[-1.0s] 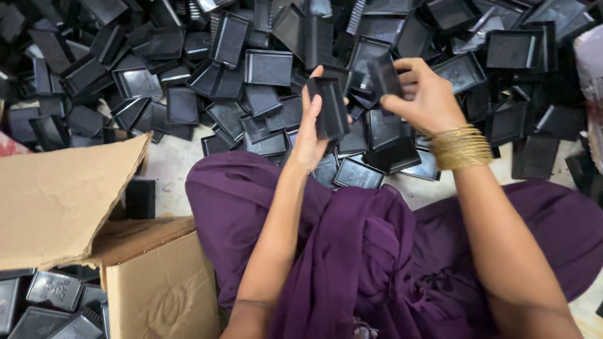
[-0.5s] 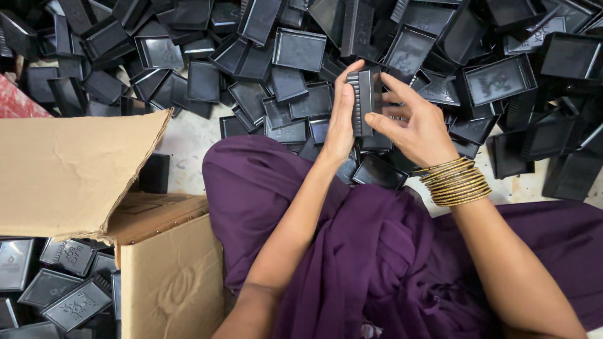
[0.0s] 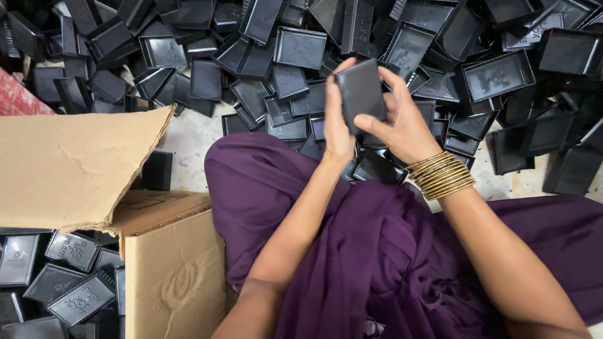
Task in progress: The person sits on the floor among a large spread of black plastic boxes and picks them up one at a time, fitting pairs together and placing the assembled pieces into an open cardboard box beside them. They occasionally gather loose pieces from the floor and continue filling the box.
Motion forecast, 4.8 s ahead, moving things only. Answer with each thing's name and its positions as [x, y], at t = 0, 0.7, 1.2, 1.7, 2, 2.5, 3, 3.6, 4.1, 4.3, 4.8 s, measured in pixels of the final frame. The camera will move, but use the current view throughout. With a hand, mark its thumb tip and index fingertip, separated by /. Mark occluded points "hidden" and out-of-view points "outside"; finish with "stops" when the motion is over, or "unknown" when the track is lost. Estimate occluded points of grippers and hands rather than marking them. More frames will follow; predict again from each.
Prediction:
black plastic box tray: [351, 98] [347, 119] hidden hidden hidden hidden hidden hidden hidden hidden hidden
black plastic box lid: [363, 94] [348, 112] hidden hidden hidden hidden hidden hidden hidden hidden hidden
black plastic box tray: hidden [358, 82] [358, 82] [381, 103] [344, 88] [342, 92] [333, 92] [323, 96] [322, 126] [339, 81] hidden
black plastic box lid: hidden hidden hidden hidden [493, 46] [463, 39] [352, 81] [343, 87] [333, 118] [351, 72] hidden
left hand: [326, 85]/[344, 63] [287, 88]/[323, 97] [293, 89]/[315, 83] [366, 105]/[354, 80] [339, 98]/[347, 70] [308, 72]/[336, 51] [320, 71]/[339, 52] [298, 76]/[319, 57] [274, 84]/[314, 106] [266, 94]/[301, 75] [288, 86]/[308, 82]
right hand: [357, 120]/[374, 67] [358, 132]/[366, 111] [280, 155]/[266, 121] [449, 54]/[461, 42] [480, 44]/[508, 38] [447, 71]/[475, 48] [347, 113]/[365, 54] [350, 108]/[361, 68] [339, 136]/[344, 117] [344, 93]/[358, 69] [379, 94]/[386, 70]

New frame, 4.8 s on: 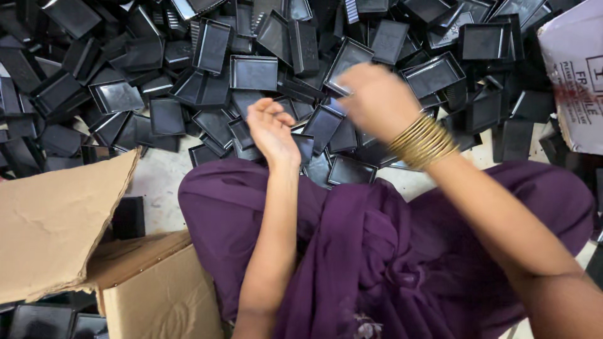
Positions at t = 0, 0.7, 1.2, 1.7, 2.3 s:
black plastic box: [388, 41] [389, 48] [342, 92] [319, 106] [318, 112]
left hand: [250, 108]/[268, 102] [272, 104]/[295, 85] [294, 95]/[333, 94] [310, 102]/[310, 79] [293, 96]/[309, 76]
right hand: [335, 102]/[337, 80] [390, 72]/[388, 36] [364, 78]/[360, 66] [323, 115]/[337, 89] [315, 125]/[323, 79]

